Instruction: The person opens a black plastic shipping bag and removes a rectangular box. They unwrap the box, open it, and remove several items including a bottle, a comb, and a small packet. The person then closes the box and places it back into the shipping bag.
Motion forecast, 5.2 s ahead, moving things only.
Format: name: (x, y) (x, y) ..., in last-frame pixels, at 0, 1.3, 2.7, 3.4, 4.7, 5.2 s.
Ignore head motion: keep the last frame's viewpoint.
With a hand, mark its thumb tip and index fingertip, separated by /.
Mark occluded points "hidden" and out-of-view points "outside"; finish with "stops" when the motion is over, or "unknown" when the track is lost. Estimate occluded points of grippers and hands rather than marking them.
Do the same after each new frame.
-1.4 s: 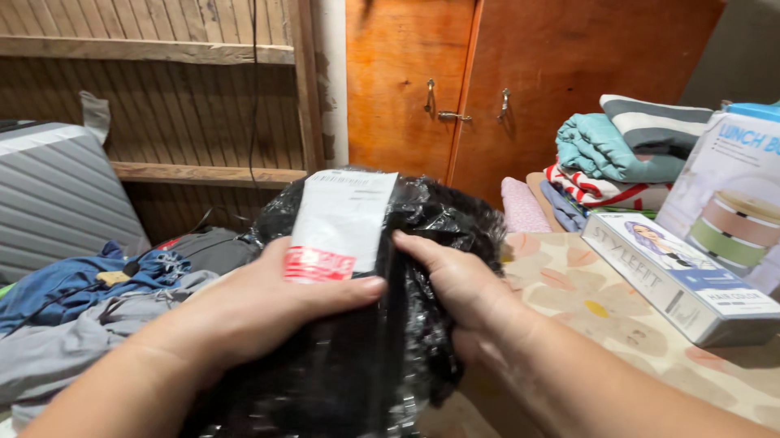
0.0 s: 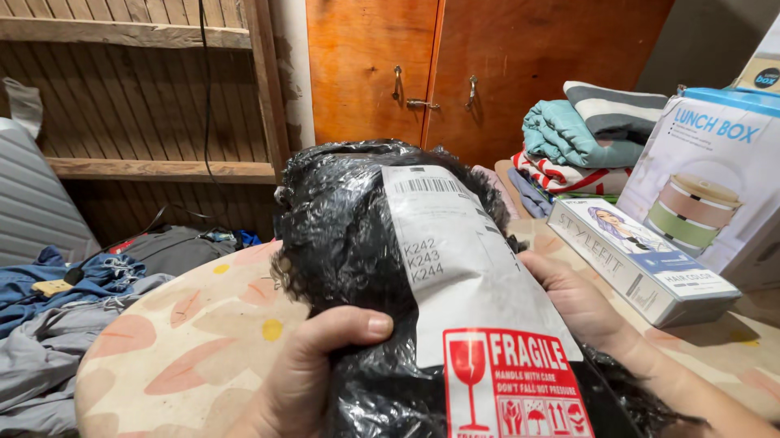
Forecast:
black plastic shipping bag: (433, 298) (437, 287) (444, 274) (451, 278) (453, 243) (499, 195)
left hand: (378, 324)/(429, 314) (380, 296)/(392, 305) (366, 116)/(347, 66) (357, 138)/(417, 164) (400, 158)/(421, 153) (477, 228)/(333, 189)
right hand: (517, 270)/(496, 262) (481, 134)/(448, 149) (499, 272)/(473, 277) (498, 264)/(469, 256) (483, 165)/(452, 183) (552, 92)/(512, 104)

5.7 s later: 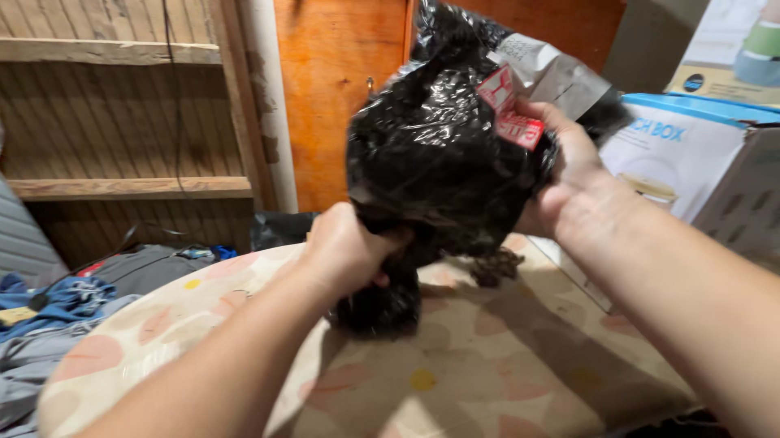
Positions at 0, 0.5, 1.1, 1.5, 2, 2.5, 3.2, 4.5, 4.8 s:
black plastic shipping bag: (457, 152) (428, 242) (442, 262) (455, 269) (447, 265) (421, 259) (434, 268) (458, 246) (445, 256)
left hand: (413, 236)/(400, 232) (408, 245)/(413, 246) (310, 189)/(356, 210) (426, 297)/(416, 236) (415, 309)/(404, 247) (392, 250)/(391, 232) (410, 306)/(380, 191) (419, 199)/(425, 221) (396, 193)/(401, 211)
right hand: (518, 107)/(473, 120) (479, 225)/(453, 251) (484, 267)/(461, 271) (484, 325)/(466, 316) (482, 312)/(475, 269) (482, 197)/(441, 204) (465, 203)/(435, 221) (499, 207)/(464, 197) (467, 169)/(441, 171)

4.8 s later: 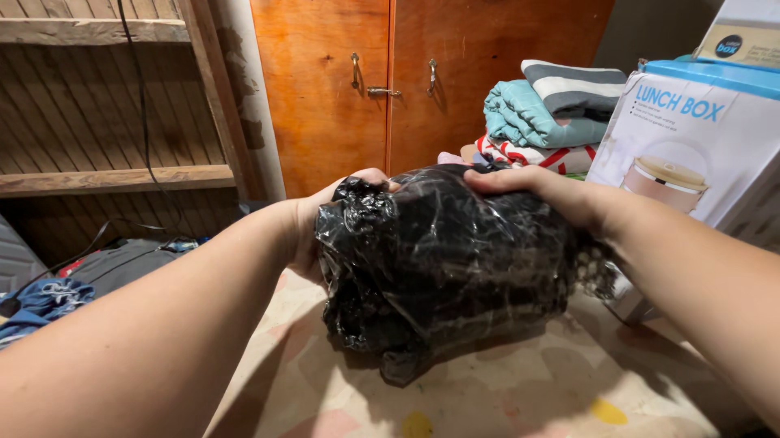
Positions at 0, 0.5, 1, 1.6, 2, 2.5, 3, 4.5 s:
black plastic shipping bag: (445, 265) (461, 286) (459, 267) (452, 308) (432, 281) (508, 295) (460, 293) (402, 260)
left hand: (385, 195)/(392, 214) (478, 272)/(463, 187) (451, 324)/(466, 199) (499, 307)/(447, 175) (407, 206)/(421, 259) (496, 222)/(366, 202) (356, 232)/(418, 238) (336, 246)/(400, 240)
right hand: (468, 162)/(436, 164) (481, 192)/(466, 214) (516, 161)/(479, 203) (531, 240)/(482, 239) (479, 206)/(443, 214) (505, 172)/(467, 202) (476, 216)/(447, 243) (485, 144)/(400, 186)

